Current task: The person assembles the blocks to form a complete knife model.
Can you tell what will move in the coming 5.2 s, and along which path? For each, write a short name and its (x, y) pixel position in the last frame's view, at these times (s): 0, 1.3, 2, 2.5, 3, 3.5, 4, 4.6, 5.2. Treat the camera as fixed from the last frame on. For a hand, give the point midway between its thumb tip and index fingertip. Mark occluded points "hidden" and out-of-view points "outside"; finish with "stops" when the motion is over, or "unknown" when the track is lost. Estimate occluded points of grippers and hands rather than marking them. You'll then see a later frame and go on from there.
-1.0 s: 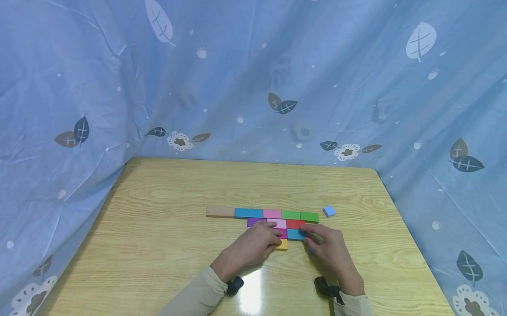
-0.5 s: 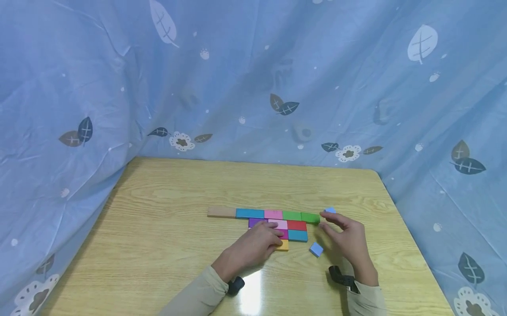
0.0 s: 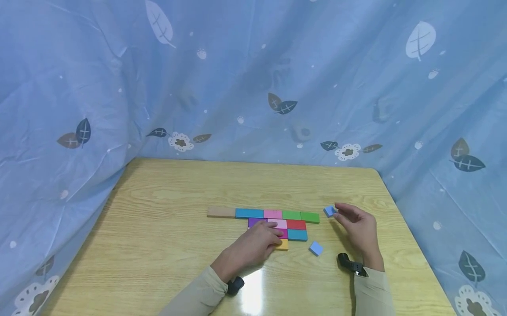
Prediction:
small light blue square block: (330, 211) (328, 213) (315, 225) (312, 226) stops
right hand: (337, 211) (334, 212) (319, 224) (316, 225) stops

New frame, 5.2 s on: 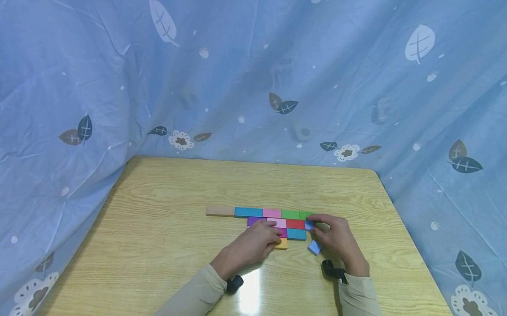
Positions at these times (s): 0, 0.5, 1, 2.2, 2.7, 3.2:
small light blue square block: (314, 248) (314, 248) (316, 252) (294, 243) stops
right hand: (312, 226) (314, 233) (320, 251) (298, 245) stops

